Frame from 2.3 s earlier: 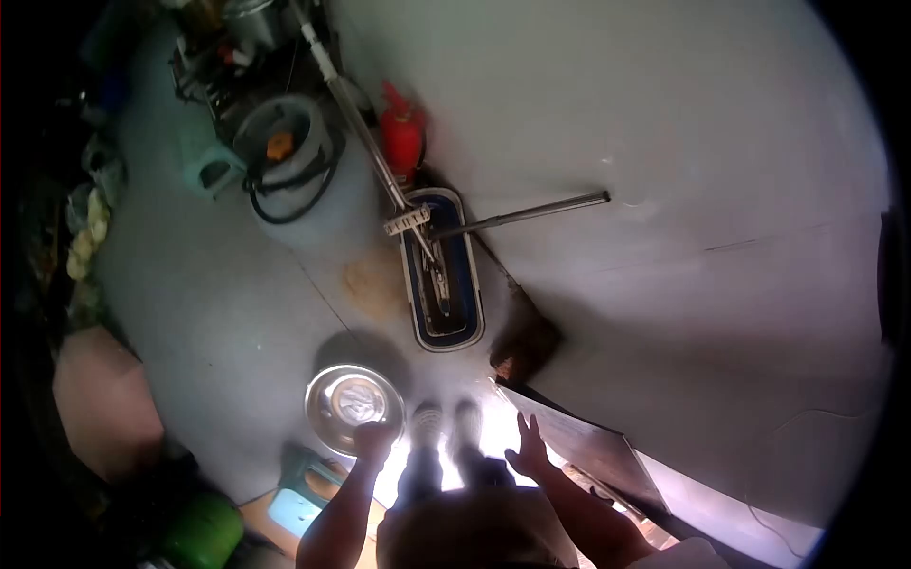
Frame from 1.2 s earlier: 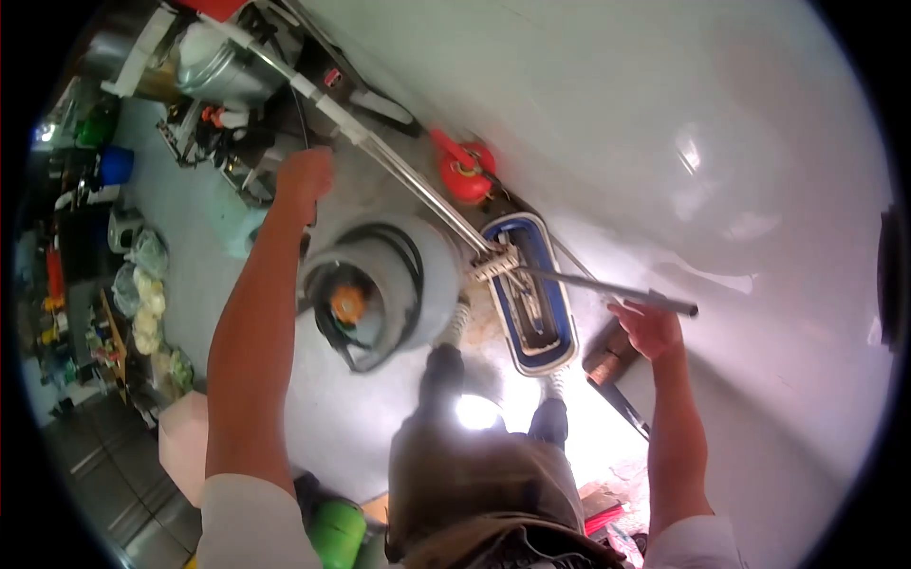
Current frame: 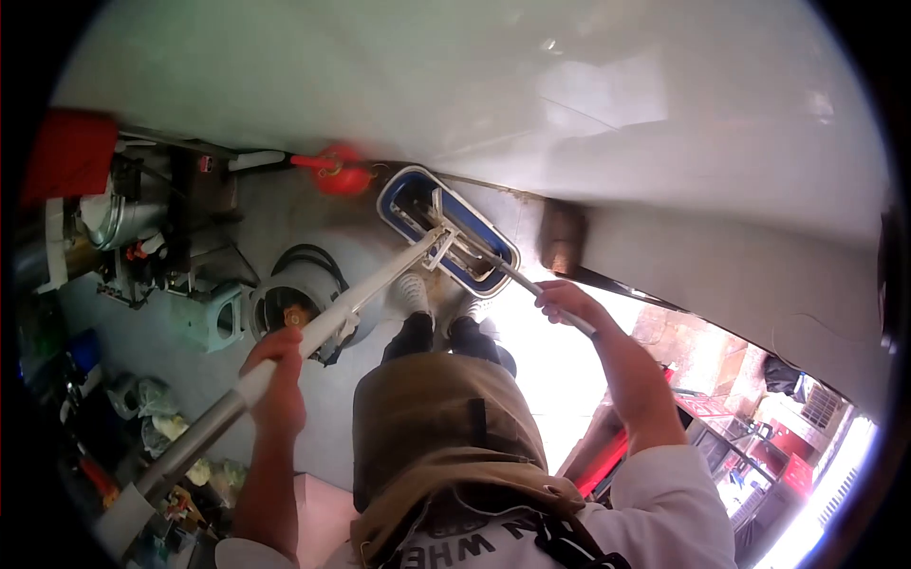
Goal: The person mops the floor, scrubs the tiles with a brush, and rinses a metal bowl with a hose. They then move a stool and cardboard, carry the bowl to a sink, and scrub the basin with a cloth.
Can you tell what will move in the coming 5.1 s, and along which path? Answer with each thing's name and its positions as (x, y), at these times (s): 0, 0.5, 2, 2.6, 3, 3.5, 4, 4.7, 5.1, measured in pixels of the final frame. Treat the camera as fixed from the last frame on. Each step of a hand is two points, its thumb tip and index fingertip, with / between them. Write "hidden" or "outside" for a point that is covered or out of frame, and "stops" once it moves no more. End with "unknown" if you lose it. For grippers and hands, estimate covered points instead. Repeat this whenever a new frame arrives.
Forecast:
mop with white and steel handle: (320, 330) (349, 368) (485, 151) stops
long-handled floor brush: (510, 273) (502, 242) (573, 433) (548, 493) (520, 433) (464, 396) (575, 397) (499, 406) (585, 411)
left hand: (294, 353)/(290, 348) (399, 419)/(390, 404) (554, 316)/(547, 288) (544, 294)/(535, 284) (536, 293)/(525, 284) (487, 315)/(479, 312) (559, 372)/(548, 364) (511, 359)/(502, 351) (534, 372)/(525, 361)
right hand: (540, 303)/(532, 294) (566, 264)/(572, 277) (610, 497)/(606, 489) (586, 531)/(587, 517) (540, 467)/(532, 466) (461, 427)/(447, 428) (584, 413)/(573, 413) (498, 434)/(482, 434) (595, 422)/(587, 423)

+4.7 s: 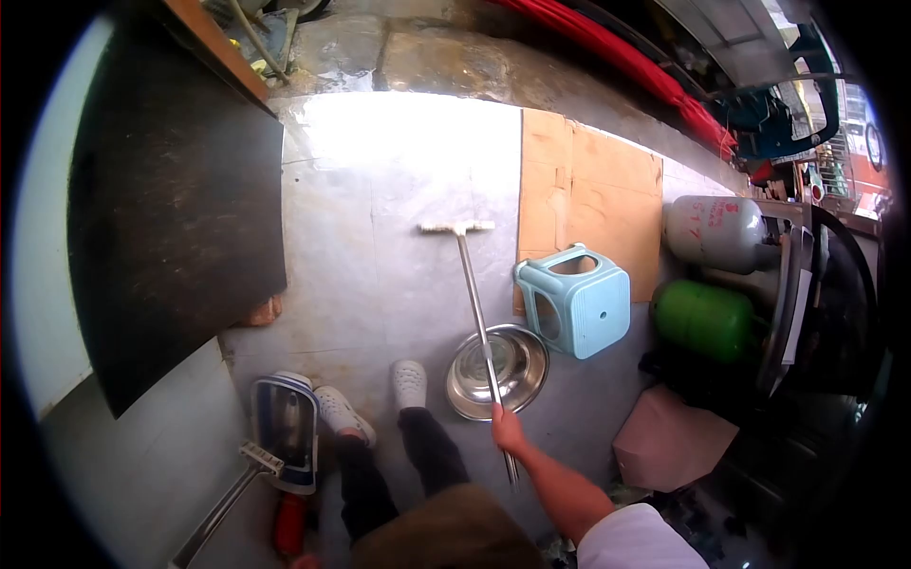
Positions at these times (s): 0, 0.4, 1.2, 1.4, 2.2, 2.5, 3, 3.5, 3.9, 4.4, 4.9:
long-handled floor brush: (481, 334) (483, 175) (318, 417) (319, 399) (304, 348) (306, 394) (276, 249) (296, 235) (325, 366) (348, 159) (335, 355)
left hand: (311, 560)/(310, 559) (313, 548)/(309, 547) (345, 540)/(342, 529) (346, 519)/(346, 510) (326, 463)/(330, 466) (327, 510)/(329, 509) (270, 369)/(272, 387) (288, 404)/(286, 415) (299, 505)/(294, 509) (324, 241)/(331, 280) (288, 484)/(280, 504)
right hand: (496, 405)/(497, 418) (487, 195)/(486, 219) (320, 500)/(332, 503) (322, 480)/(334, 484) (300, 415)/(314, 417) (306, 459)/(319, 468) (263, 303)/(271, 324) (282, 276)/(278, 299) (310, 395)/(307, 416) (340, 161)/(339, 188) (313, 385)/(306, 402)

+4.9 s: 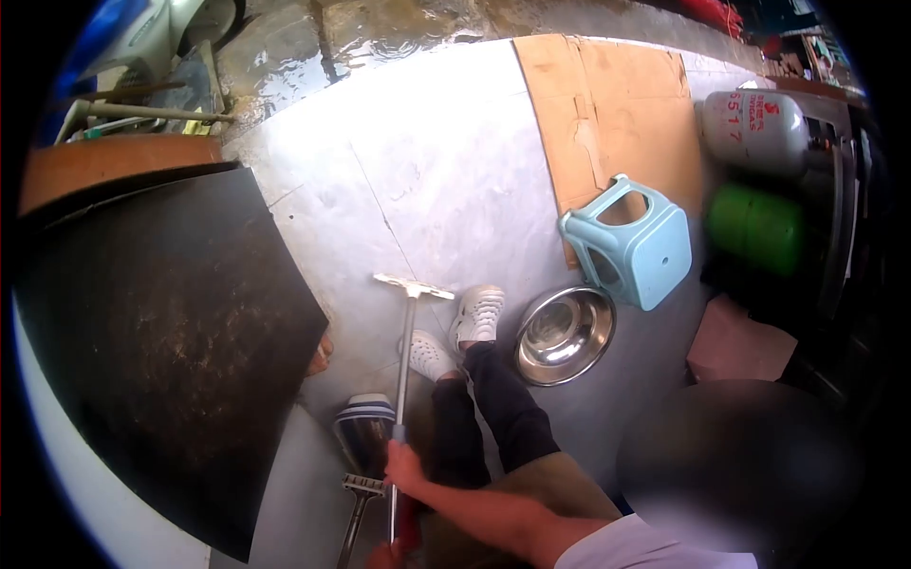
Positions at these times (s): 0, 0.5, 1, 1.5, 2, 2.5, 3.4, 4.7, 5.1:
stainless steel bowl: (564, 336) (564, 336) (564, 336) (564, 336) (564, 336) (564, 336) (562, 335) outside outside
long-handled floor brush: (401, 405) (405, 145) (368, 426) outside outside outside hidden hidden hidden
left hand: (400, 541)/(398, 553) (433, 266)/(439, 305) outside/(431, 554) outside outside outside (376, 487)/(379, 506) unknown
right hand: (391, 438)/(390, 453) (389, 150)/(397, 171) (365, 421)/(377, 431) (644, 436)/(645, 446) (664, 510)/(662, 518) (649, 479)/(651, 480) (578, 292)/(575, 287) outside outside

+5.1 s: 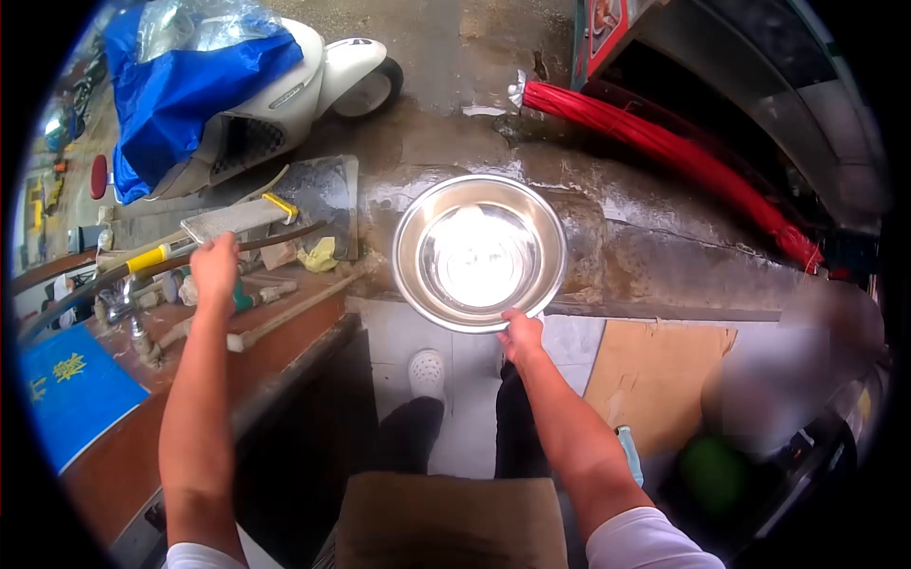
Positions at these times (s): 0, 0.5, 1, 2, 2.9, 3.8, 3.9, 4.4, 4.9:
stainless steel bowl: (480, 253) (424, 203) (413, 210) (411, 206) (411, 206) (411, 206) (411, 206) (415, 202) (420, 207)
brown rubber hose: (185, 259) (247, 252) (255, 229) (295, 255) (295, 253) (284, 257) (283, 266) (264, 261) (258, 241)
left hand: (232, 231)/(229, 240) (270, 224)/(280, 231) (272, 208)/(286, 214) (297, 237)/(304, 249) (401, 223)/(398, 218) (439, 261)/(440, 251) (444, 268)/(441, 253) (357, 230)/(359, 232) (357, 234)/(368, 237)
right hand: (507, 309)/(509, 307) (465, 241)/(468, 240) (460, 238)/(460, 234) (390, 231)/(393, 231) (385, 201)/(378, 210) (357, 250)/(367, 247) (359, 261)/(369, 258) (353, 243)/(354, 240) (337, 204)/(342, 202)

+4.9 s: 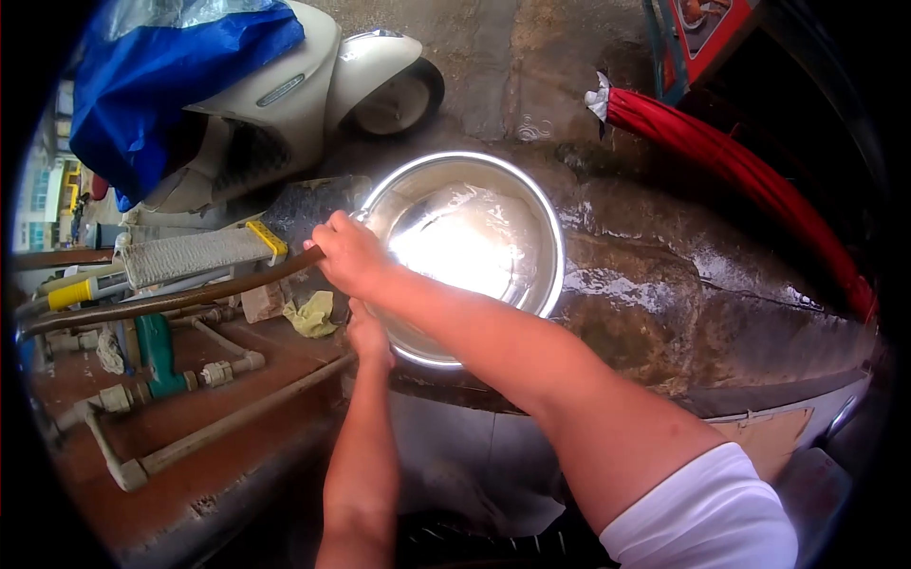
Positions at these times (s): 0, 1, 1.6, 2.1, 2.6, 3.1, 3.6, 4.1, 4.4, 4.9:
stainless steel bowl: (458, 259) (465, 244) (553, 243) (582, 260) (497, 260) (584, 263) (602, 218) (530, 175) (527, 195) (504, 238)
brown rubber hose: (199, 294) (198, 299) (229, 180) (253, 193) (242, 178) (237, 219) (203, 257) (192, 252) (214, 261) (210, 256)
left hand: (354, 298)/(373, 302) (367, 275)/(361, 286) (537, 263)/(529, 254) (564, 302)/(560, 306) (418, 340)/(399, 352) (563, 296)/(581, 284) (559, 231)/(549, 205) (430, 265)/(415, 255) (433, 244)/(427, 241) (393, 275)/(403, 272)
right hand: (311, 249)/(320, 246) (336, 346)/(352, 345) (355, 177)/(411, 152) (384, 250)/(433, 220) (417, 202)/(467, 170) (446, 236)/(447, 225) (474, 244)/(477, 197) (478, 202)/(482, 150) (424, 203)/(424, 181) (403, 154)/(407, 141)

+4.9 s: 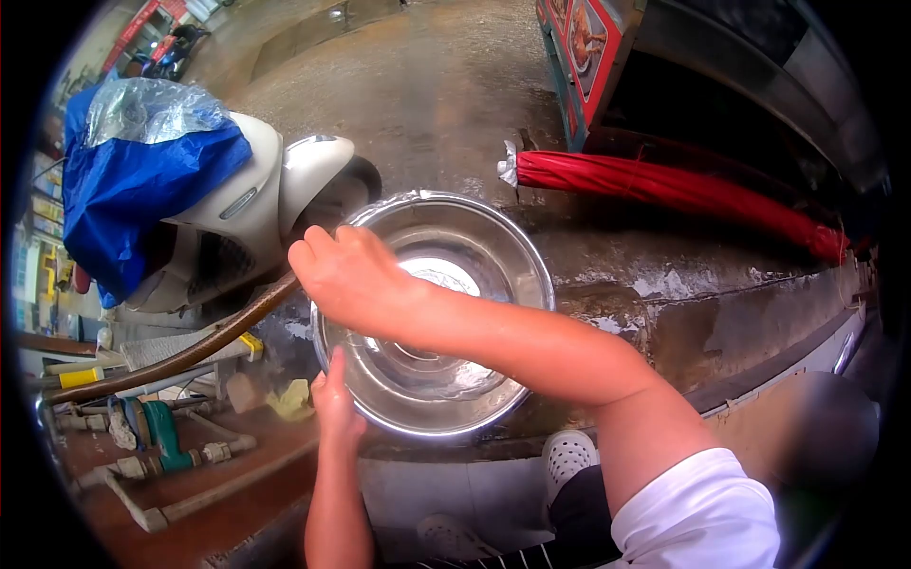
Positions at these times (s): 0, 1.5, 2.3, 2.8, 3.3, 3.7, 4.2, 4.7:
stainless steel bowl: (433, 313) (388, 346) (452, 336) (500, 260) (492, 292) (615, 320) (739, 379) (815, 477)
brown rubber hose: (199, 353) (225, 338) (168, 386) stops
yellow cloth: (290, 400) (290, 400) (290, 400) (290, 400) (292, 390) (293, 383) (309, 409) (248, 517)
left hand: (341, 356)/(350, 353) (387, 373)/(378, 378) (311, 296)/(294, 301) unknown
right hand: (322, 275)/(321, 268) (323, 331)/(326, 311) (543, 288)/(511, 267) (594, 257)/(583, 236) (578, 269)/(566, 255) (692, 319)/(695, 313) (745, 424)/(753, 427) unknown

